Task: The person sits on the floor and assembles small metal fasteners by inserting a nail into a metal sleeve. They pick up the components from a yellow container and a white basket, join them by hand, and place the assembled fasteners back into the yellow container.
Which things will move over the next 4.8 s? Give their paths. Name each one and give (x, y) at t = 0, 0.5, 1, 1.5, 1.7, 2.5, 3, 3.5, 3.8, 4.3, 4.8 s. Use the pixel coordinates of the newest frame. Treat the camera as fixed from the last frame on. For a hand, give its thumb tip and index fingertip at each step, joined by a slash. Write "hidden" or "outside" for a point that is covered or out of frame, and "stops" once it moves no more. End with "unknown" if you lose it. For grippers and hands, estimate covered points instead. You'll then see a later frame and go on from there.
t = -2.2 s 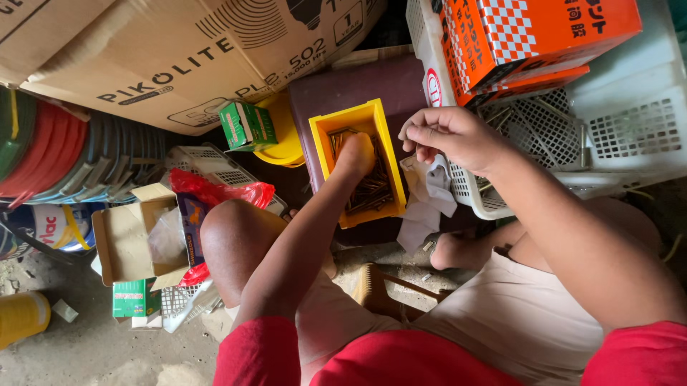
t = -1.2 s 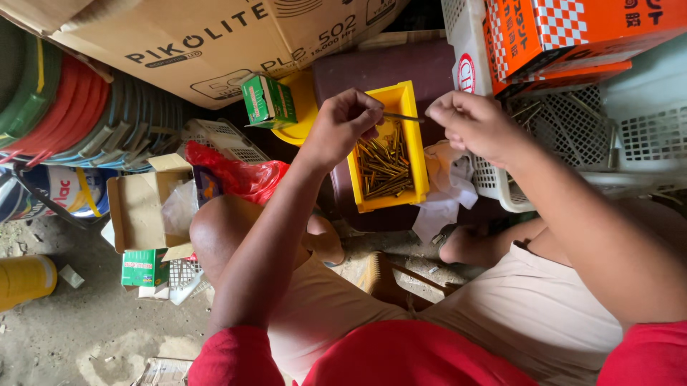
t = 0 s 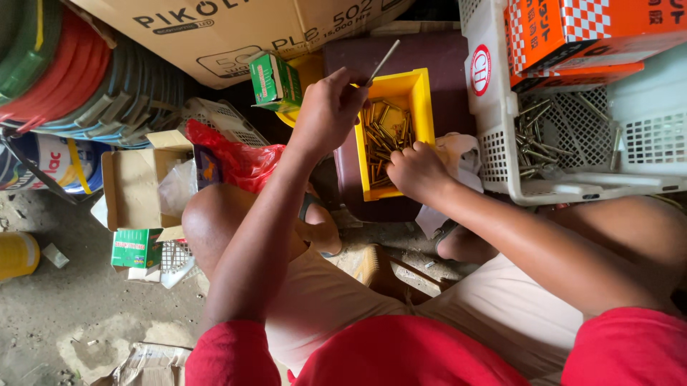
long metal bolt: (381, 63) (381, 61) (381, 62) (379, 62) (377, 61) (362, 51) stops
left hand: (363, 98)/(372, 92) (364, 95)/(371, 89) (366, 96)/(371, 91) (363, 96)/(368, 91) (361, 96)/(366, 88) (344, 86)/(351, 84) stops
right hand: (403, 174)/(404, 182) (406, 146)/(409, 145) (405, 174)/(404, 176) (419, 166)/(417, 164) (418, 158)/(419, 155) (404, 127)/(391, 124) (395, 125)/(414, 128) (388, 148)/(422, 138) (384, 149)/(411, 161) (404, 155)/(413, 163) (381, 156)/(389, 175)

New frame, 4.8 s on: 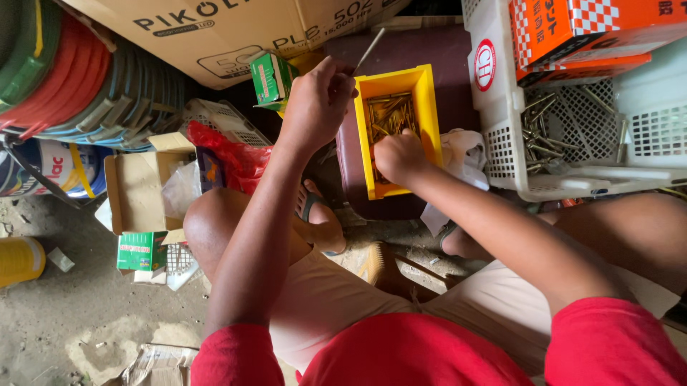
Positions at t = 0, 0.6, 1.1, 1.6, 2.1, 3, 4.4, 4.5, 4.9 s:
long metal bolt: (368, 53) (363, 53) (403, 84) (428, 102) (438, 106) (435, 102) (464, 87) stops
short metal sleeve: hidden hidden (437, 104) (465, 82) (466, 85) (466, 84) stops
left hand: (349, 88)/(354, 83) (359, 87)/(365, 91) (393, 119)/(402, 116) (414, 131)/(421, 127) (411, 134)/(418, 128) (409, 129)/(417, 123) (380, 83)/(387, 75) (373, 79)/(381, 72) (294, 74)/(301, 71)
right hand: (385, 154)/(393, 172) (387, 169)/(394, 185) (452, 104)/(437, 98) (481, 82)/(473, 70) (483, 83)/(476, 73) (481, 80)/(475, 76) (481, 86)/(482, 83) stops

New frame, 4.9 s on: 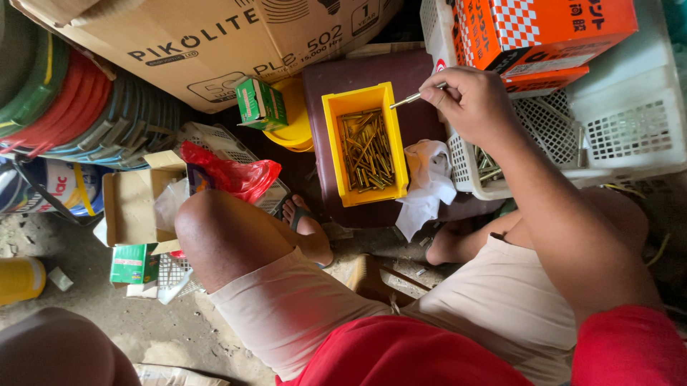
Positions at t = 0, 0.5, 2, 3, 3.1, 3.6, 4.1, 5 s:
long metal bolt: (411, 99) (406, 104) (367, 125) (305, 92) (307, 92) (307, 92) (303, 96) (300, 91)
short metal sleeve: (415, 96) (410, 103) hidden hidden hidden hidden (297, 111) (295, 106)
left hand: (265, 96)/(273, 94) (245, 111)/(253, 110) (356, 131)/(378, 131) (301, 105)/(310, 109) (303, 105)/(312, 110) (302, 104)/(312, 109) (295, 100)/(309, 107) (290, 97)/(309, 103)
right hand: (424, 98)/(426, 96) (419, 104)/(419, 101) (371, 123)/(368, 122) (350, 157)/(349, 157) (353, 157)/(354, 154) (359, 146)/(353, 152) (356, 145)/(360, 156) (345, 119)/(349, 121)

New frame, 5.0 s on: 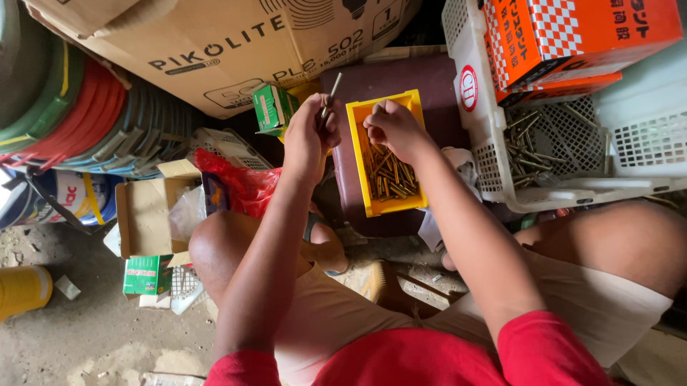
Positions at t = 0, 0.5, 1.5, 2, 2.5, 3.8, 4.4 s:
long metal bolt: (331, 96) (332, 96) (346, 100) (414, 137) (404, 143) (411, 150) (413, 151)
long metal sleeve: hidden hidden hidden (437, 106) (410, 131) (420, 144) (420, 148)
left hand: (320, 103)/(339, 109) (321, 102)/(337, 107) (337, 109)/(351, 113) (402, 149)/(408, 161) (399, 145)/(417, 146) (407, 157)/(414, 168) (407, 159)/(409, 173)
right hand: (368, 123)/(371, 125) (373, 134)/(369, 137) (382, 189)/(386, 190) (437, 120)/(438, 127) (408, 152)/(409, 150) (437, 141)/(419, 121) (436, 152)/(422, 113)

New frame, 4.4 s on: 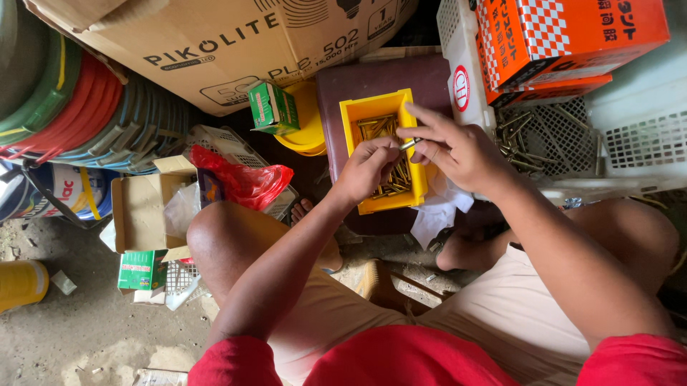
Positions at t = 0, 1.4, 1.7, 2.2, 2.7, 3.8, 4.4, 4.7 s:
right hand: (422, 149)/(408, 110) (422, 149)/(417, 142) (421, 147)/(422, 147) (420, 155)/(418, 142) (421, 158)/(423, 149) (421, 150)/(429, 163) (416, 159)/(421, 148) (421, 160)/(422, 145)

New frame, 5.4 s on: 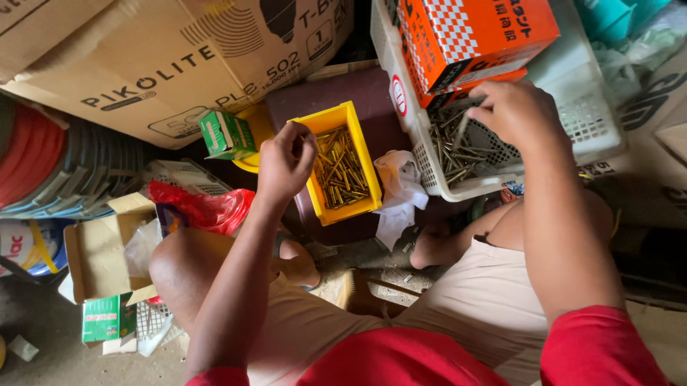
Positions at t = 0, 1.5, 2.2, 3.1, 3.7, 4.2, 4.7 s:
left hand: (312, 145)/(313, 149) (276, 152)/(275, 133) (270, 156)/(272, 144) (265, 160)/(269, 150) (268, 162)/(272, 153) stops
right hand: (472, 118)/(475, 103) (340, 197)/(343, 192) (350, 150)/(350, 145) (333, 168)/(327, 168) (344, 179)/(332, 163) (331, 173)/(325, 158) (326, 160)/(322, 157)

